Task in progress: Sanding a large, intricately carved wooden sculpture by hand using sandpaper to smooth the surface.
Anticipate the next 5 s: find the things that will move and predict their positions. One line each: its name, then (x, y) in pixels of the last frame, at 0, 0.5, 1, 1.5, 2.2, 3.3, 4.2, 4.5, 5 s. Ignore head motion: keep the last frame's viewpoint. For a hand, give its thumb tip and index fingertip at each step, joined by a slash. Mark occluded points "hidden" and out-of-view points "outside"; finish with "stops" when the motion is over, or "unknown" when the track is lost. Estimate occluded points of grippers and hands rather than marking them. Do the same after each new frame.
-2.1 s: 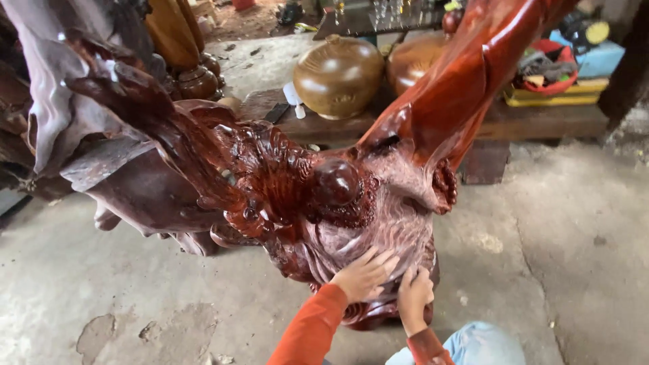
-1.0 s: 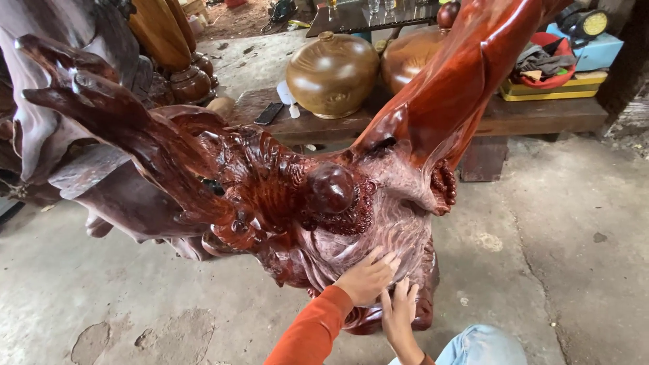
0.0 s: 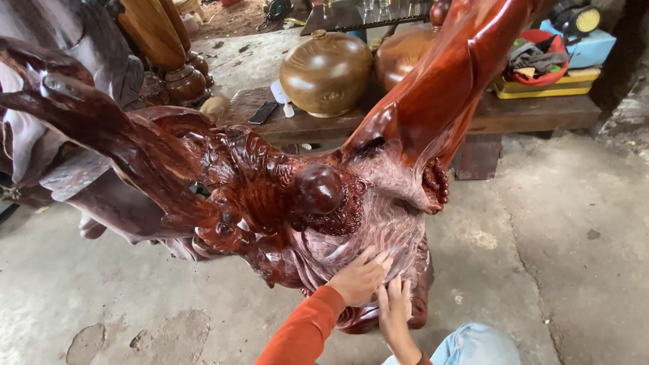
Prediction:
small folded piece of sandpaper: hidden hidden (407, 277) (387, 280) (406, 275) (392, 277) (415, 262) (404, 269) (384, 282)
left hand: (370, 288)/(387, 266) (377, 287)/(382, 267) (379, 285)/(387, 262) (374, 288)/(381, 264) (384, 298)/(385, 266) (383, 299)/(382, 265) (388, 288)/(382, 262) (379, 277)/(382, 264) (377, 275)/(376, 268)
right hand: (380, 289)/(382, 276) (390, 291)/(391, 271) (394, 282)/(404, 266) (388, 288)/(388, 284) (402, 275)/(409, 276) (402, 278)/(392, 275) (409, 263)/(421, 263) (389, 277)/(391, 277) (389, 285)/(385, 284)

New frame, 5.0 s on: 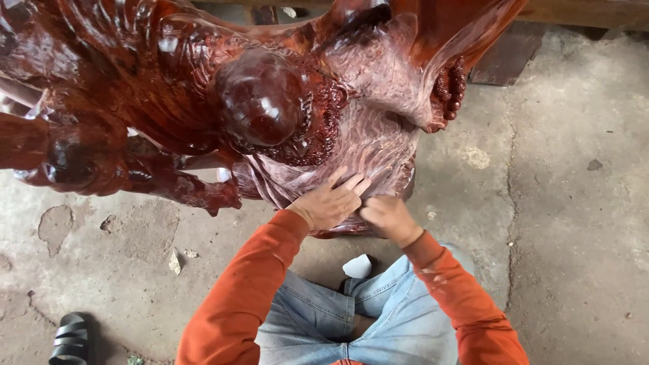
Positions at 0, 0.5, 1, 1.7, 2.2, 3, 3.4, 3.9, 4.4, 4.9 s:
small folded piece of sandpaper: (361, 208) (367, 210) (355, 214) (387, 197) (384, 199) (403, 182) (400, 174) (399, 186) hidden hidden
right hand: (365, 211)/(361, 211) (364, 209)/(372, 211) (358, 218)/(353, 214) (386, 194)/(396, 207) (380, 201)/(391, 199) (401, 185)/(409, 184) (396, 178)/(398, 181) (403, 181)/(401, 186) (396, 182)/(395, 188) (392, 186)/(396, 197)

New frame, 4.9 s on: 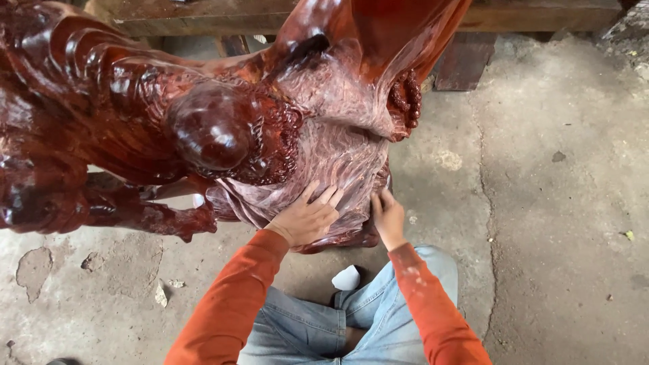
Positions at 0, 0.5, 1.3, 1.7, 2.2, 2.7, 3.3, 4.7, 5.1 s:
left hand: (329, 218)/(332, 208) (334, 221)/(334, 209) (338, 227)/(334, 208) (339, 229)/(333, 210) (339, 229)/(331, 210) (332, 224)/(330, 212) (328, 219)/(331, 207) stops
right hand: (370, 193)/(375, 204) (372, 204)/(377, 208) (367, 203)/(372, 207) (361, 207)/(368, 215) (367, 212)/(375, 214) (362, 211)/(371, 214) (363, 205)/(374, 212) (362, 211)/(374, 213) (364, 211)/(372, 215)

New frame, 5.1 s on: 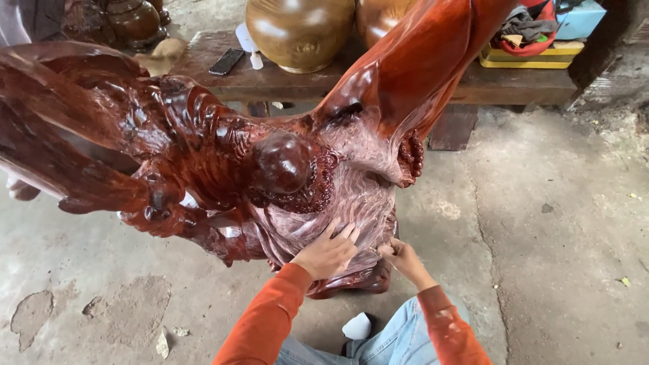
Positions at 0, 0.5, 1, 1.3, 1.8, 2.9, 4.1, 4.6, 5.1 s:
small folded piece of sandpaper: (384, 248) (381, 244) (385, 241) (385, 243) (390, 234) (374, 245) (365, 250) stops
right hand: (378, 252)/(385, 256) (375, 246)/(387, 251) (377, 239)/(385, 244) (379, 242)/(388, 248) (381, 232)/(388, 240) (378, 246)/(379, 246) (373, 252)/(361, 247) stops

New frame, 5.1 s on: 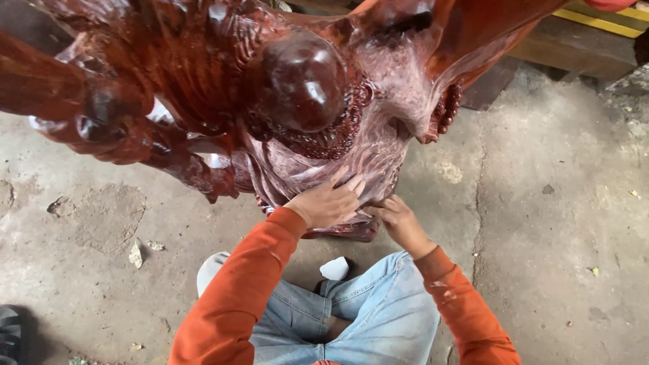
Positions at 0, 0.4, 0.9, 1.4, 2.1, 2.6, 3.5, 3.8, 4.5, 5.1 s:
small folded piece of sandpaper: (367, 209) (368, 212) (377, 209) (371, 214) (390, 203) (387, 184) (382, 183) (384, 179) (392, 181) (359, 211)
right hand: (375, 209)/(364, 209) (378, 215)/(365, 212) (387, 211)/(374, 207) (382, 214)/(368, 213) (388, 205)/(386, 204) (385, 182)/(385, 186) (375, 181)/(376, 184) (382, 176)/(384, 180) (386, 181)/(384, 183) (351, 209)/(354, 213)

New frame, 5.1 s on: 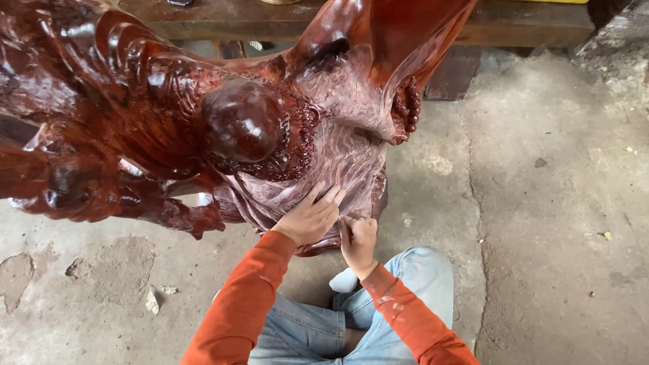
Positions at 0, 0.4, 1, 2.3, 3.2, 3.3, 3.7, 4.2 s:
small folded piece of sandpaper: (346, 220) (345, 223) (361, 214) (331, 300) (288, 239) (299, 240) (295, 242) (284, 238)
left hand: (338, 215)/(335, 207) (338, 214)/(334, 207) (339, 215)/(335, 205) (326, 303)/(332, 303) (285, 228)/(287, 234) (302, 232)/(299, 236) (290, 237)/(294, 242) (278, 234)/(282, 237)
right hand: (337, 219)/(341, 223) (336, 222)/(339, 223) (359, 203)/(355, 206) (337, 315)/(329, 294) (325, 212)/(329, 212) stops

